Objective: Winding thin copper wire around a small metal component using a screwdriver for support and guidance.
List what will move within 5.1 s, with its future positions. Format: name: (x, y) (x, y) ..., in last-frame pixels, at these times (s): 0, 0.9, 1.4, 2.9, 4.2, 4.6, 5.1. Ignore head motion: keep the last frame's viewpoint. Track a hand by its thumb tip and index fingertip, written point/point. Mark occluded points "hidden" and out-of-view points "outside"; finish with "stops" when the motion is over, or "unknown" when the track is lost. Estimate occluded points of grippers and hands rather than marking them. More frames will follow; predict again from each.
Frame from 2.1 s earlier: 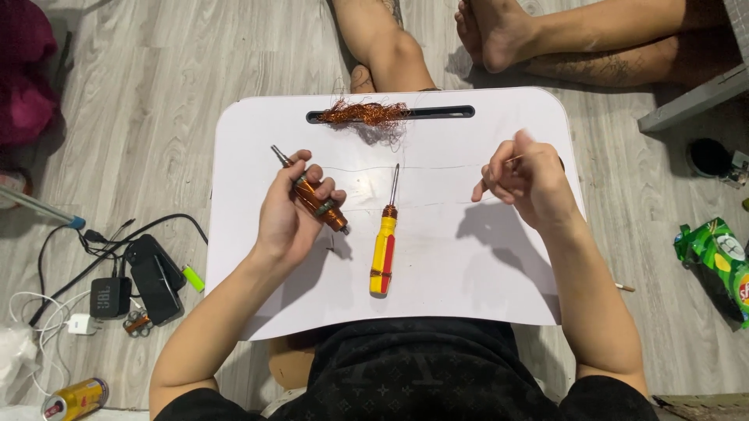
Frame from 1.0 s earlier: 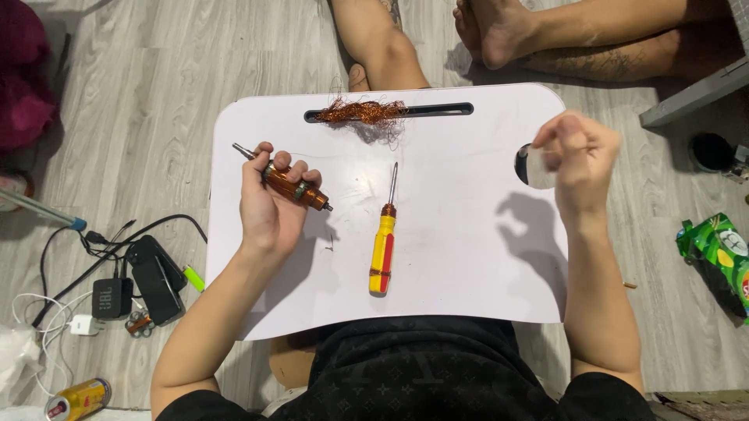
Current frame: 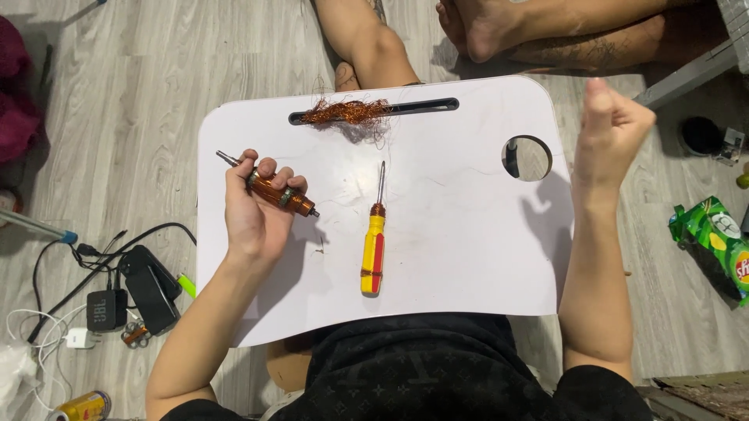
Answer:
copper-wound metal rotor: (274, 189) (288, 195) (300, 199) (347, 220) (360, 225) (361, 234) (370, 261)
thin copper wire strand: (451, 181) (452, 202) hidden (456, 195) (437, 169) (441, 164) (470, 183)
left hand: (249, 160)/(248, 156) (269, 166)/(270, 159) (288, 169)/(297, 161) (362, 224)/(374, 221) (358, 230)/(363, 228) (357, 238)/(357, 216) (380, 271)/(387, 232)
right hand: (592, 83)/(589, 136) (589, 82)/(593, 110) (480, 121)/(514, 84) (388, 223)/(374, 230) (389, 238)/(387, 238) (391, 231)/(387, 233) (390, 224)/(392, 227)

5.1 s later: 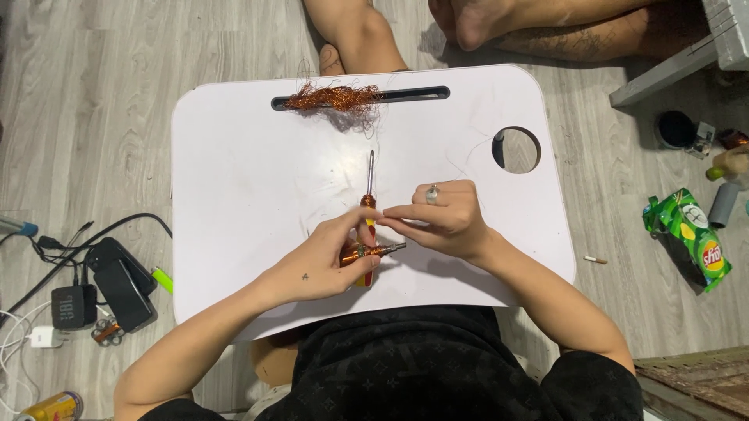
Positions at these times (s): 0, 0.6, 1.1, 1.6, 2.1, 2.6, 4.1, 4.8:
copper-wound metal rotor: (364, 251) (347, 210) (354, 243) (356, 241) (354, 212) (361, 246) (351, 238) (354, 240)
thin copper wire strand: (469, 172) (508, 199) (509, 200) (512, 201) (505, 194) (499, 198) (497, 207) (392, 192)
left hand: (375, 262)/(381, 221) (350, 212)/(352, 205) (371, 247)/(371, 214) (379, 253)/(384, 231) (355, 215)/(364, 210) (375, 251)/(377, 207) (368, 242)/(369, 208) (374, 250)/(372, 232)
right hand: (386, 214)/(388, 217) (387, 214)/(380, 217) (386, 213)/(384, 217) (387, 218)/(395, 220) (391, 219)/(384, 221) (386, 212)/(392, 214) (386, 212)/(387, 214) (385, 209)/(408, 218)

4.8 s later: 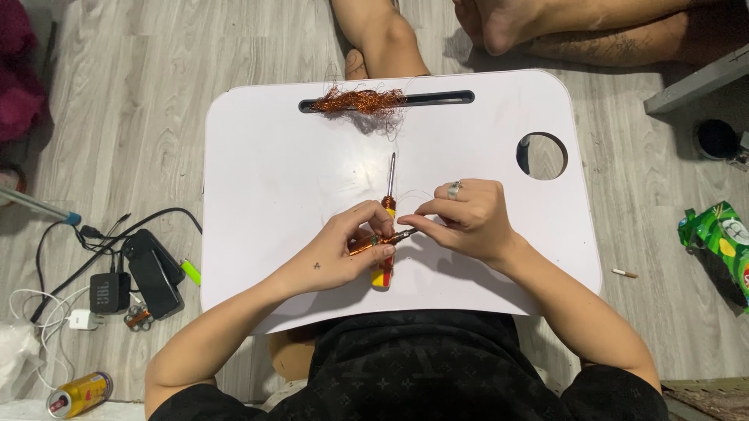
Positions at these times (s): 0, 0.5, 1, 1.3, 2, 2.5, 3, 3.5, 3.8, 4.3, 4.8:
copper-wound metal rotor: (373, 242) (373, 241) (361, 218) (371, 242) (389, 264) (388, 263) (380, 262) (378, 259) (376, 258) (372, 235) (365, 231)
tangled copper wire bundle: (360, 102) (360, 102) (360, 102) (360, 102) (360, 102) (360, 102) (348, 38) (312, 112) (324, 119) stops
thin copper wire strand: (412, 195) (419, 193) (441, 173) (438, 175) (445, 160) (419, 152) (394, 144) stops
left hand: (393, 252)/(391, 235) (395, 251)/(389, 239) (365, 204)/(368, 206) (382, 238)/(389, 208) (401, 270)/(404, 259) (400, 269)/(398, 258) (394, 272)/(391, 259) (391, 268)/(392, 254) (391, 267)/(391, 254) (386, 242)/(381, 234) (383, 233)/(374, 222)
right hand: (405, 212)/(428, 222) (407, 206)/(435, 219) (404, 234)/(408, 236) (412, 222)/(415, 223) (416, 201)/(433, 211) (384, 134)/(376, 105) (387, 42)/(371, 16) (345, 131)/(327, 100) (344, 133)/(322, 107) (412, 238)/(403, 234) (422, 251)/(391, 231)

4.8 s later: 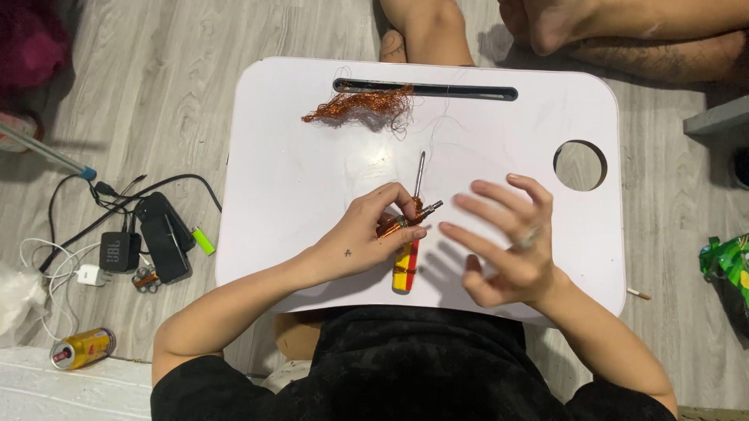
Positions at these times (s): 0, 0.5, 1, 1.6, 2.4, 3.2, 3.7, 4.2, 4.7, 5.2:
copper-wound metal rotor: (401, 223) (406, 238) (407, 235) (419, 246) (414, 249) (418, 221) (406, 181) (429, 221) (425, 239) (419, 219)
thin copper wire strand: (451, 140) (463, 150) (476, 160) (490, 161) (499, 144) (509, 143) (497, 149) (487, 138) (489, 141) (476, 135)
left hand: (421, 228)/(411, 215) (426, 253)/(423, 243) (425, 259)/(423, 235) (428, 261)/(435, 228) (438, 270)/(437, 251) (426, 244)/(431, 218) (410, 188)/(414, 164) (434, 233)/(443, 194) (437, 255)/(440, 237) (430, 233)/(428, 219)
right hand: (463, 252)/(436, 228) (443, 231)/(433, 235) (457, 224)/(454, 227) (445, 234)/(452, 241) (461, 240)/(462, 240) (459, 223)/(466, 228) (462, 214)/(446, 213) (465, 203)/(454, 202) (458, 216)/(460, 213) (452, 225)/(448, 221)

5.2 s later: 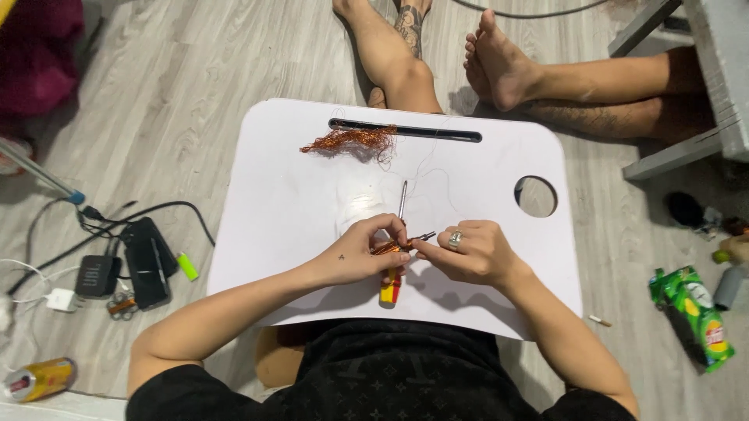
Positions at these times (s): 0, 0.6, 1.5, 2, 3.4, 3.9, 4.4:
copper-wound metal rotor: (396, 246) (402, 241) (400, 250) (405, 264) (404, 270) (392, 219) (396, 240)
thin copper wire strand: (442, 173) (442, 170) (453, 165) (476, 164) (453, 187) (453, 181) (449, 181)
left hand: (405, 257)/(404, 246) (408, 254)/(407, 244) (405, 269)/(403, 241) (404, 282)/(404, 247) (404, 283)/(419, 227) (396, 233)/(396, 230) (403, 252)/(409, 241)
right hand: (424, 245)/(420, 244) (424, 239)/(419, 235) (422, 235)/(427, 240) (431, 231)/(463, 246) (432, 228)/(437, 231) (433, 235)/(436, 236) (429, 234)/(420, 239)

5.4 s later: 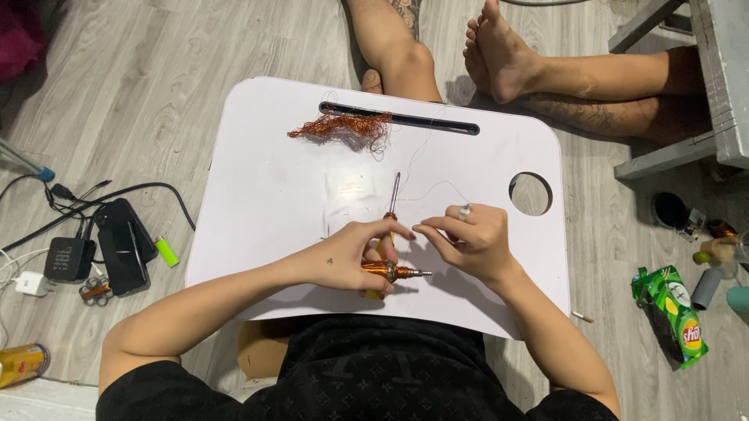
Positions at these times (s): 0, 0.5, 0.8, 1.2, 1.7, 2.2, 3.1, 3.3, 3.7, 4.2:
copper-wound metal rotor: (387, 271) (376, 213) (384, 221) (379, 217) (393, 247) (396, 264) (383, 219) (394, 259) (390, 251) (375, 207)
thin copper wire strand: (442, 182) (444, 180) (444, 185) (444, 191) (442, 183) (424, 190) (429, 198) (430, 200) (432, 203) (419, 208)
left hand: (388, 287)/(408, 240) (386, 225)/(389, 215) (392, 232)/(402, 220) (390, 227)/(400, 220) (395, 266)/(419, 225) (388, 282)/(409, 230) (391, 233)/(385, 228) (393, 278)/(406, 228) (393, 268)/(401, 248) (387, 219)/(386, 209)
right hand: (421, 224)/(427, 231) (416, 234)/(419, 238) (414, 236)/(411, 235) (414, 237)/(414, 240) (430, 244)/(412, 232) (416, 235)/(425, 238) (419, 234)/(417, 236) (423, 221)/(426, 228) (417, 218)/(440, 229) (425, 223)/(415, 225)

